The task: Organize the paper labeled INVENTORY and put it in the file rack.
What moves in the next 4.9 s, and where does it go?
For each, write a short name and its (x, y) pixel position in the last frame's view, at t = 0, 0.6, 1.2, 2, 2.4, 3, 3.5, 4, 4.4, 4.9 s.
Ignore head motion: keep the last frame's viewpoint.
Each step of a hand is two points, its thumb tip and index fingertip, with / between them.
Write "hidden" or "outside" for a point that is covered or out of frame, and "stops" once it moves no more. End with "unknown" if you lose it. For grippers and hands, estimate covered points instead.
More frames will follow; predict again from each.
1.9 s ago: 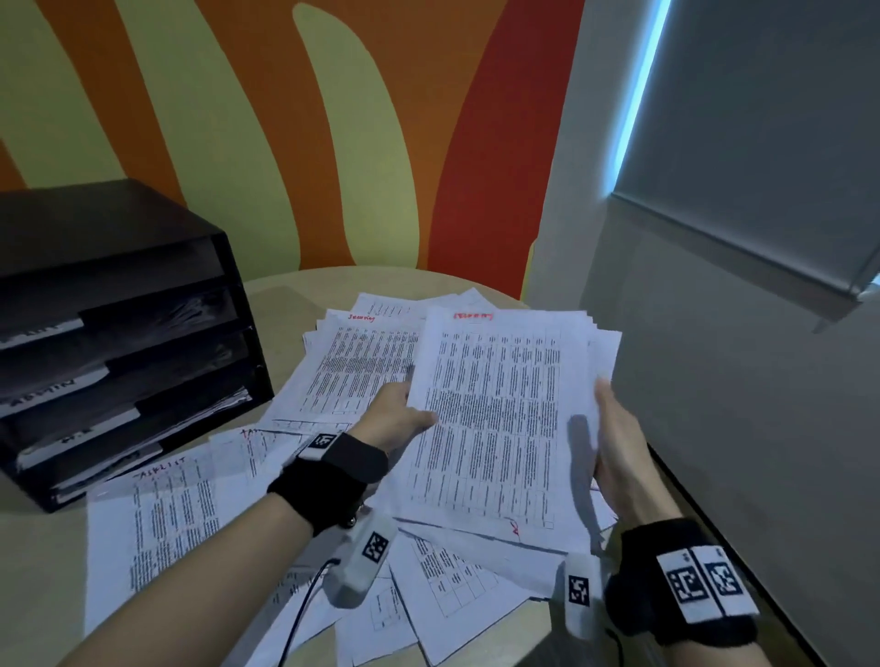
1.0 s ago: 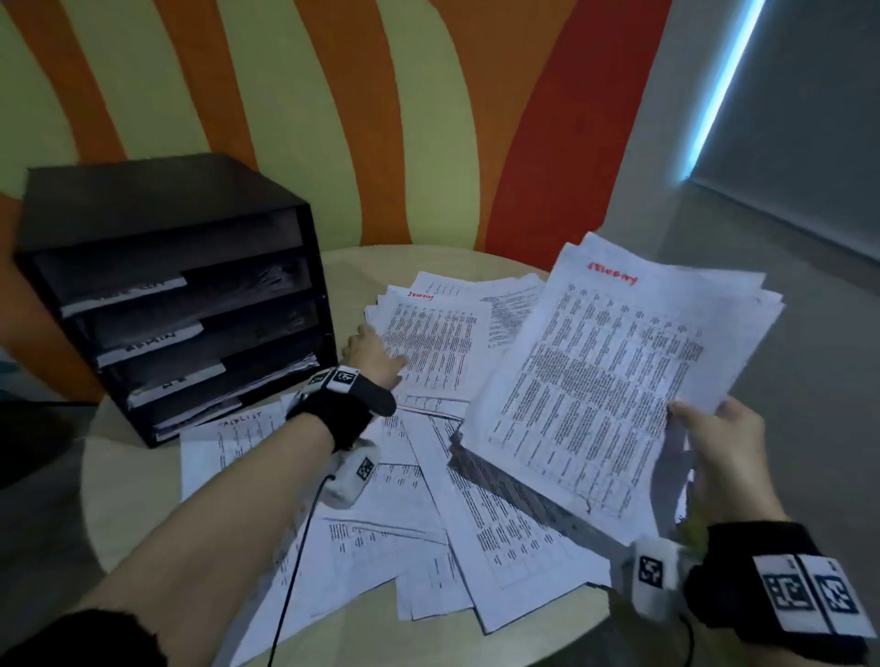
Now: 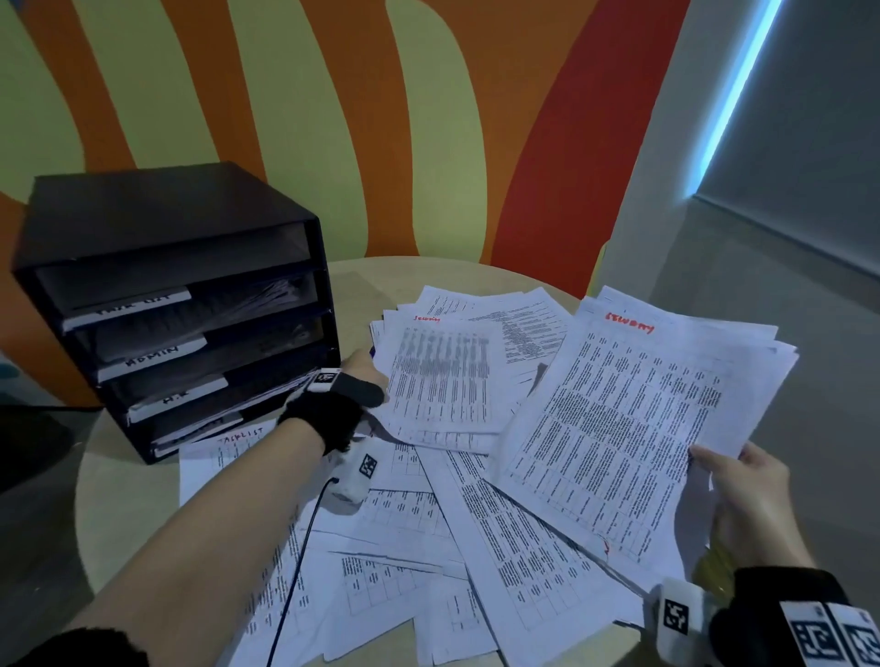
stack of printed papers: (626, 433) (633, 444) (599, 473) (604, 467) (596, 469) (588, 443) (684, 373) (650, 388) (612, 456) (611, 463)
printed sheet with red heading: (440, 374) (457, 445) (477, 442) (500, 431) (453, 436) (434, 334) (547, 416) (540, 467) (596, 465) (595, 472)
printed sheet with table: hidden hidden hidden hidden hidden (431, 502) (433, 488) (434, 475) (435, 464) (430, 307)
left hand: (382, 395)/(376, 379) (438, 395)/(408, 356) (433, 418)/(428, 394) (498, 365)/(491, 363) (423, 338)/(426, 337) (389, 237)/(397, 250) (469, 273)/(475, 283) (479, 341)/(469, 342) (414, 406)/(404, 384) (340, 249)/(336, 248)
right hand: (692, 451)/(693, 439) (703, 459)/(705, 434) (679, 487)/(670, 467) (685, 484)/(672, 466) (682, 478)/(670, 459) (672, 454)/(657, 441) (662, 446)/(645, 427) (617, 451)/(610, 438) (686, 465)/(677, 445) (685, 470)/(673, 452)

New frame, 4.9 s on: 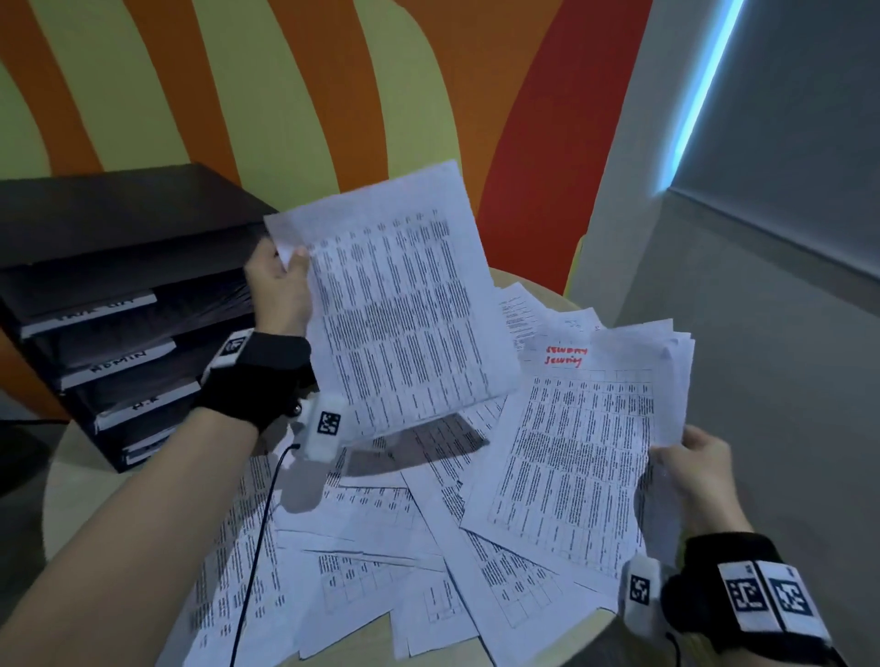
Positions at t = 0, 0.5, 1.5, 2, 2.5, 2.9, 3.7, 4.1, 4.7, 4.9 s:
stack of printed papers: (584, 451) (528, 424) (599, 380) (650, 409) (660, 407) (686, 414) (673, 416) (660, 413) stops
printed sheet with table: (396, 303) (514, 439) (585, 387) (636, 421) (646, 416) (669, 423) (655, 426) stops
printed sheet with table: (491, 325) (491, 325) (491, 325) (497, 325) (487, 346) (483, 404) (478, 408) (468, 414) (457, 417) (458, 418)
left hand: (309, 248)/(304, 246) (445, 339)/(431, 331) (457, 368)/(439, 321) (468, 388)/(458, 368) (472, 402)/(447, 408) (470, 394)/(431, 381) (410, 386)/(411, 369) (400, 401)/(388, 389) (383, 419)/(385, 406) (388, 408)/(378, 398)
right hand: (655, 454)/(643, 438) (606, 385)/(582, 388) (655, 397)/(651, 383) (706, 429)/(709, 412) (714, 432)/(712, 413) (748, 433)/(753, 410) (730, 432)/(734, 409) (719, 430)/(722, 406) stops

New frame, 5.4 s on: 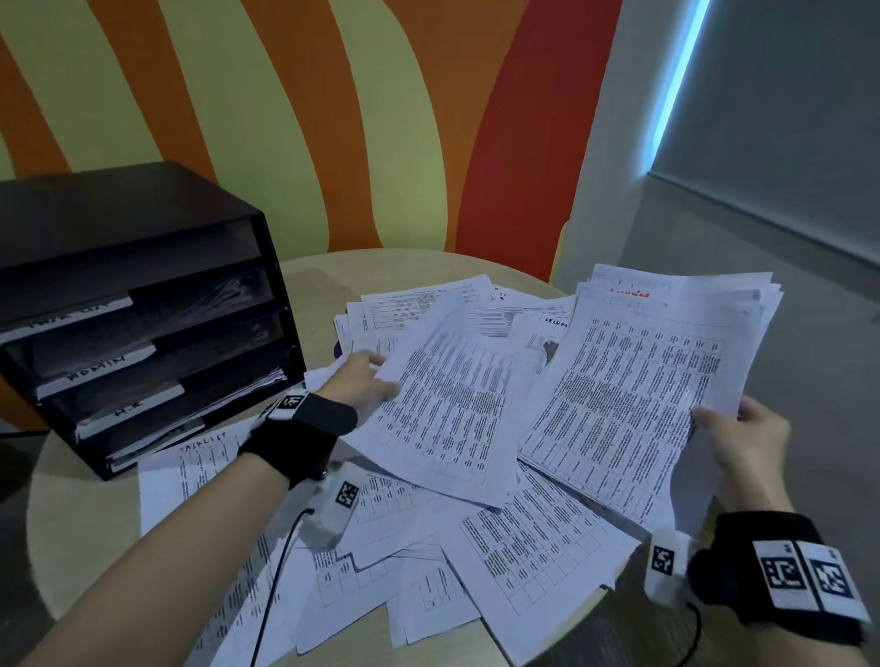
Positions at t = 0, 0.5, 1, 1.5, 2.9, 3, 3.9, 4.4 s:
stack of printed papers: (639, 396) (737, 325) (551, 356) (584, 334) (553, 344) (549, 343) (608, 349) (612, 357)
printed sheet with table: (630, 407) (716, 339) hidden hidden hidden hidden hidden hidden
printed sheet with table: (451, 399) (488, 290) (540, 356) (570, 345) (521, 338) (528, 346) (596, 353) (603, 361)
printed sheet with table: hidden hidden (349, 389) (349, 389) (349, 389) (349, 389) (405, 441) (398, 405)
left hand: (397, 388)/(394, 374) (418, 307)/(424, 295) (474, 357)/(470, 337) (485, 364)/(485, 349) (443, 339)/(436, 325) (459, 355)/(444, 327) (363, 417)/(292, 375) (349, 342)/(341, 359)
right hand: (699, 412)/(698, 392) (804, 371)/(830, 383) (646, 339)/(628, 333) (610, 368)/(611, 354) (617, 370)/(608, 360) (632, 349)/(613, 357) (638, 378)/(639, 378) (655, 380)/(652, 375)

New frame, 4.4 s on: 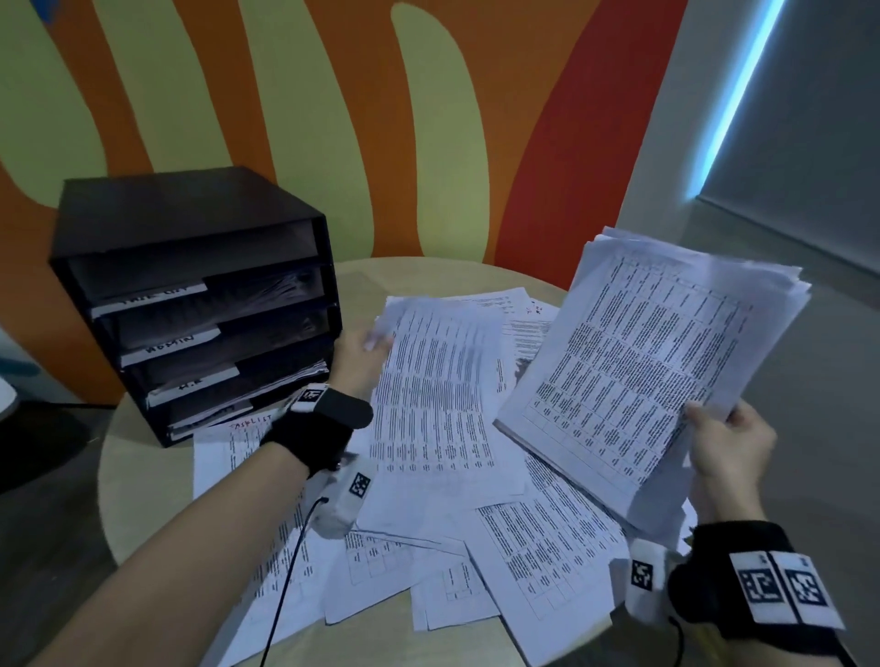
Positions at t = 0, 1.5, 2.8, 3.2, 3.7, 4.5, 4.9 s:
stack of printed papers: (649, 374) (493, 373) (347, 355) (357, 363) (287, 425) (213, 400) (187, 410)
printed sheet with table: (437, 399) (479, 384) (343, 354) (338, 361) (280, 425) hidden hidden
left hand: (391, 340)/(383, 354) (434, 332)/(439, 321) (297, 362)/(300, 353) (144, 243)/(126, 218) (114, 247)/(120, 229) (97, 267)/(121, 240) (98, 273)/(121, 241)
right hand: (692, 400)/(690, 396) (555, 365)/(593, 328) (439, 390)/(449, 395) (455, 401)/(450, 387) (385, 451)/(387, 441) (277, 407)/(270, 402) (259, 393)/(245, 397)

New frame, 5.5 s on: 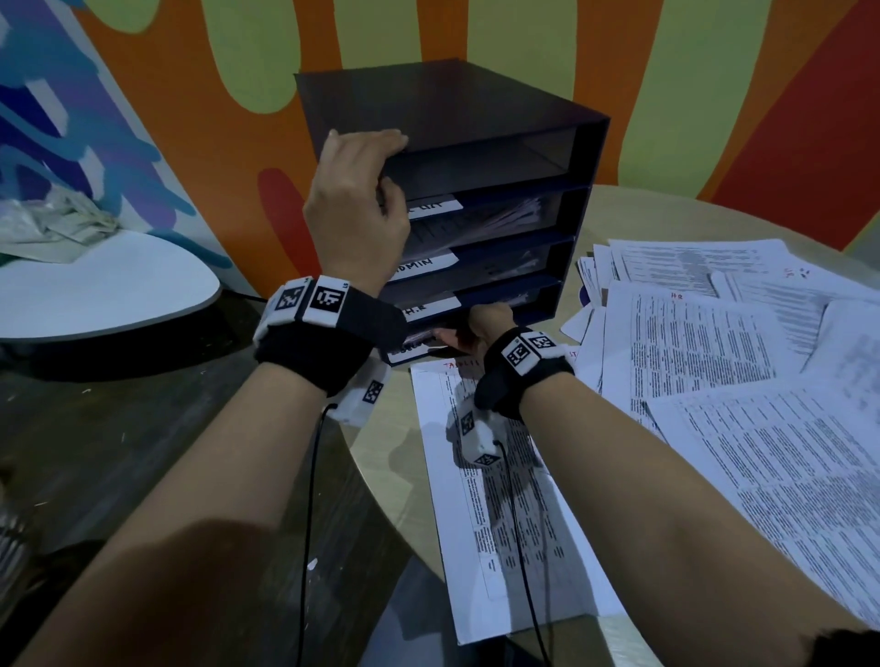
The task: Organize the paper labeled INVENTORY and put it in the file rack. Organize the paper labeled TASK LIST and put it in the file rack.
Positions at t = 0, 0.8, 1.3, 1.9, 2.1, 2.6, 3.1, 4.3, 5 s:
stack of printed papers: (443, 337) (491, 312) (748, 404) stops
sheet labeled TASK LIST: (492, 502) (492, 502) (492, 502) (492, 502) (492, 502) (508, 506) outside (817, 489) (813, 484)
sheet labeled TASK LIST: (623, 524) (623, 524) (623, 524) (623, 524) (623, 524) (623, 524) (623, 524) (582, 422) (517, 422)
left hand: (377, 182)/(401, 141) (377, 185)/(402, 141) (378, 186)/(398, 137) (409, 193)/(402, 144) (484, 225)/(484, 174) (452, 383)/(448, 365) (633, 86)/(642, 79) (559, 306)/(557, 320) (535, 380)/(484, 321)
right hand: (458, 293)/(450, 318) (455, 283)/(451, 319) (604, 317)/(602, 318) (799, 499)/outside (798, 500)/(870, 464) unknown

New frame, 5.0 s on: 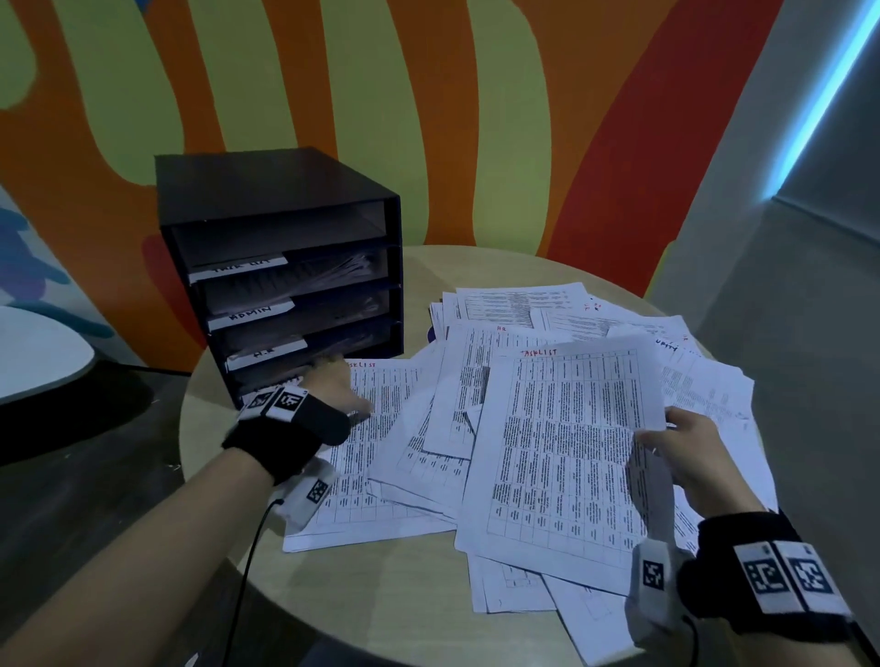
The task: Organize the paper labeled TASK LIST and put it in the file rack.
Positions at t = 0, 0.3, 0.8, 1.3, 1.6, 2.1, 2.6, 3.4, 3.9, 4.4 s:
sheet labeled TASK LIST: (564, 457) (565, 456) (558, 457) (551, 454) (552, 456) (579, 409) (637, 379) (604, 323) (603, 351) (626, 428)
sheet labeled TASK LIST: (364, 447) (360, 445) (366, 442) (382, 429) (370, 384) (414, 272) (499, 338) (591, 338) (603, 352) (625, 429)
printed sheet with small red mark: (467, 382) (467, 382) (467, 382) (467, 382) (467, 382) hidden hidden hidden (471, 364) (495, 368)
left hand: (375, 407)/(334, 360) (352, 423)/(310, 365) (350, 405)/(302, 360) (359, 395)/(363, 393) (346, 295)/(356, 300) (325, 189)/(330, 195) (416, 264)/(418, 273) (499, 297)/(492, 270) (468, 386)/(459, 355) (432, 372)/(435, 380)
right hand: (640, 436)/(634, 419) (637, 433)/(632, 418) (631, 433)/(626, 418) (630, 436)/(620, 417) (631, 436)/(620, 420) (656, 405)/(639, 397) (650, 378)/(635, 365) (672, 340)/(666, 328) (652, 392)/(648, 382) (699, 452)/(694, 442)

